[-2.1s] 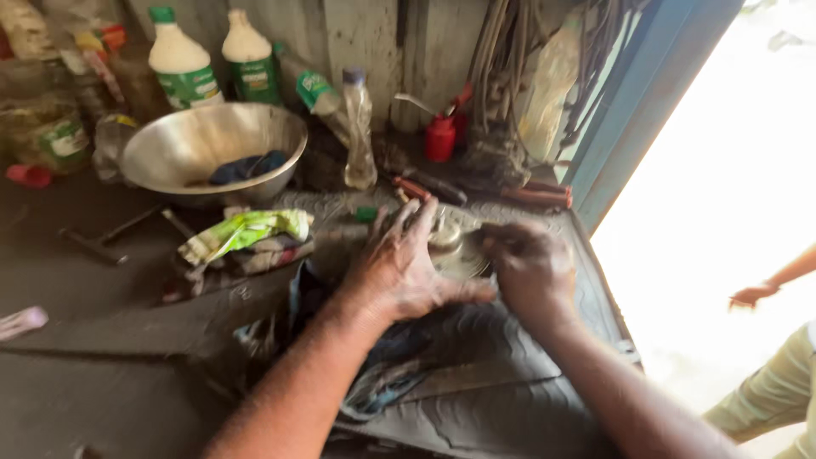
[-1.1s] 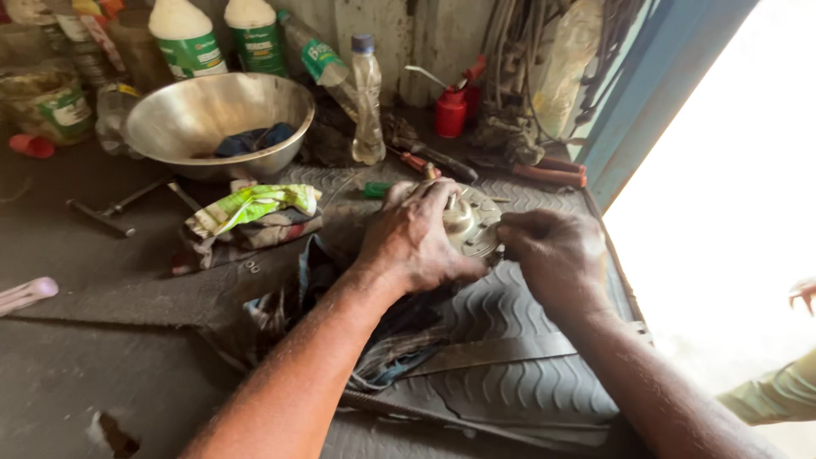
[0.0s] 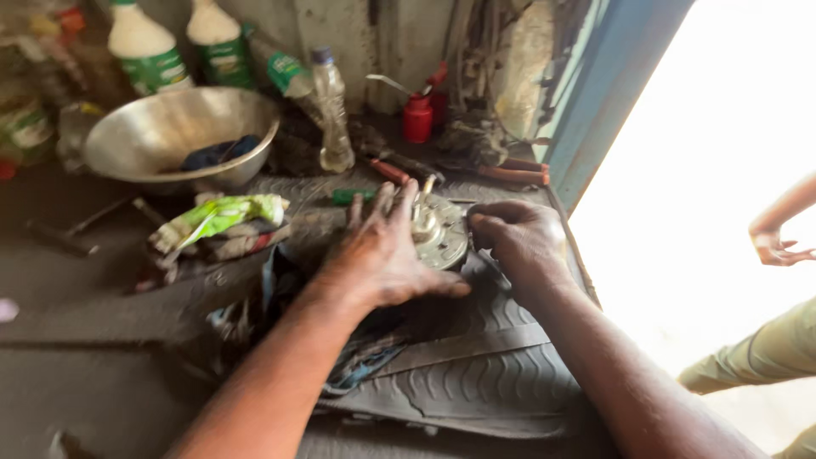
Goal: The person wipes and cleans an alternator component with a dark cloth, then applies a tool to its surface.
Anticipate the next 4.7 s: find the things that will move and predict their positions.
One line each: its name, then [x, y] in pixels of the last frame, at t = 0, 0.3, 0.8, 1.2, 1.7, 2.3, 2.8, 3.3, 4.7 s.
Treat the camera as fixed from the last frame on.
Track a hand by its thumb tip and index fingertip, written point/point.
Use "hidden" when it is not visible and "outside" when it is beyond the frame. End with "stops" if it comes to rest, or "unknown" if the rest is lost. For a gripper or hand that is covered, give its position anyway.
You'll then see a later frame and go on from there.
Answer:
small steel spanner: hidden hidden hidden [499, 272] [463, 253] [465, 234] [464, 230] [464, 226] [449, 253]
left hand: [461, 293]/[410, 172] [457, 294]/[423, 191] [451, 296]/[424, 194] [451, 303]/[420, 187] [446, 299]/[416, 190] [432, 312]/[411, 193] [430, 303]/[412, 192] [426, 307]/[411, 193] [423, 308]/[406, 201]
right hand: [481, 220]/[477, 214] [473, 213]/[472, 208] [472, 219]/[472, 215] [476, 207]/[469, 196] [455, 251]/[444, 250] [445, 228]/[437, 219] [444, 248]/[433, 243] [472, 226]/[465, 215] [447, 274]/[421, 268]

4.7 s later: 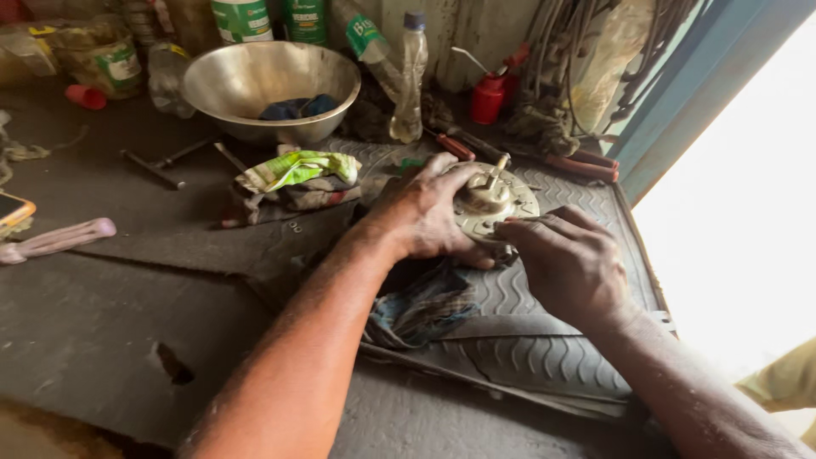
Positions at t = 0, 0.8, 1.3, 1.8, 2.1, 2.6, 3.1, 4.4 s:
left hand: [482, 274]/[478, 167] [501, 270]/[475, 158] [497, 270]/[479, 158] [495, 266]/[477, 158] [493, 267]/[475, 158] [497, 267]/[476, 160] [497, 266]/[476, 155] [512, 265]/[482, 154]
right hand: [516, 244]/[493, 233] [523, 218]/[505, 208] [523, 226]/[500, 218] [523, 223]/[498, 212] [515, 226]/[492, 213] [516, 237]/[496, 226] [542, 221]/[534, 214] [531, 229]/[517, 229]

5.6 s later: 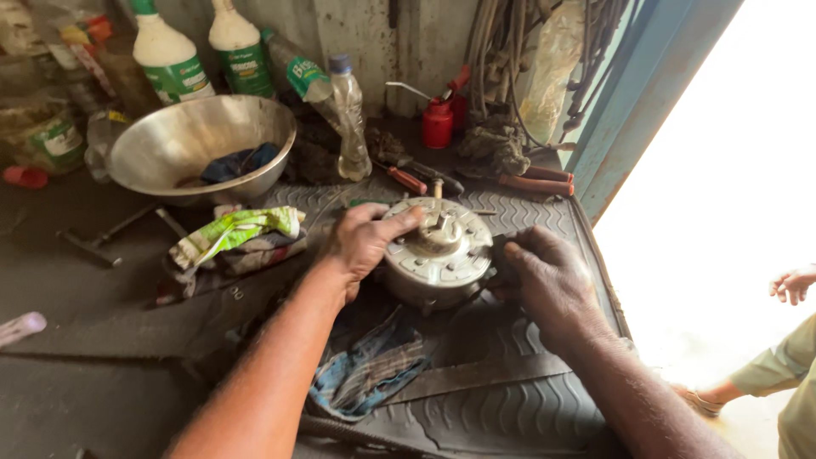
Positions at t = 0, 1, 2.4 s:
left hand: [422, 213]/[402, 221] [400, 202]/[395, 185] [389, 198]/[383, 183]
right hand: [509, 244]/[498, 247] [490, 260]/[467, 252] [479, 248]/[471, 244]

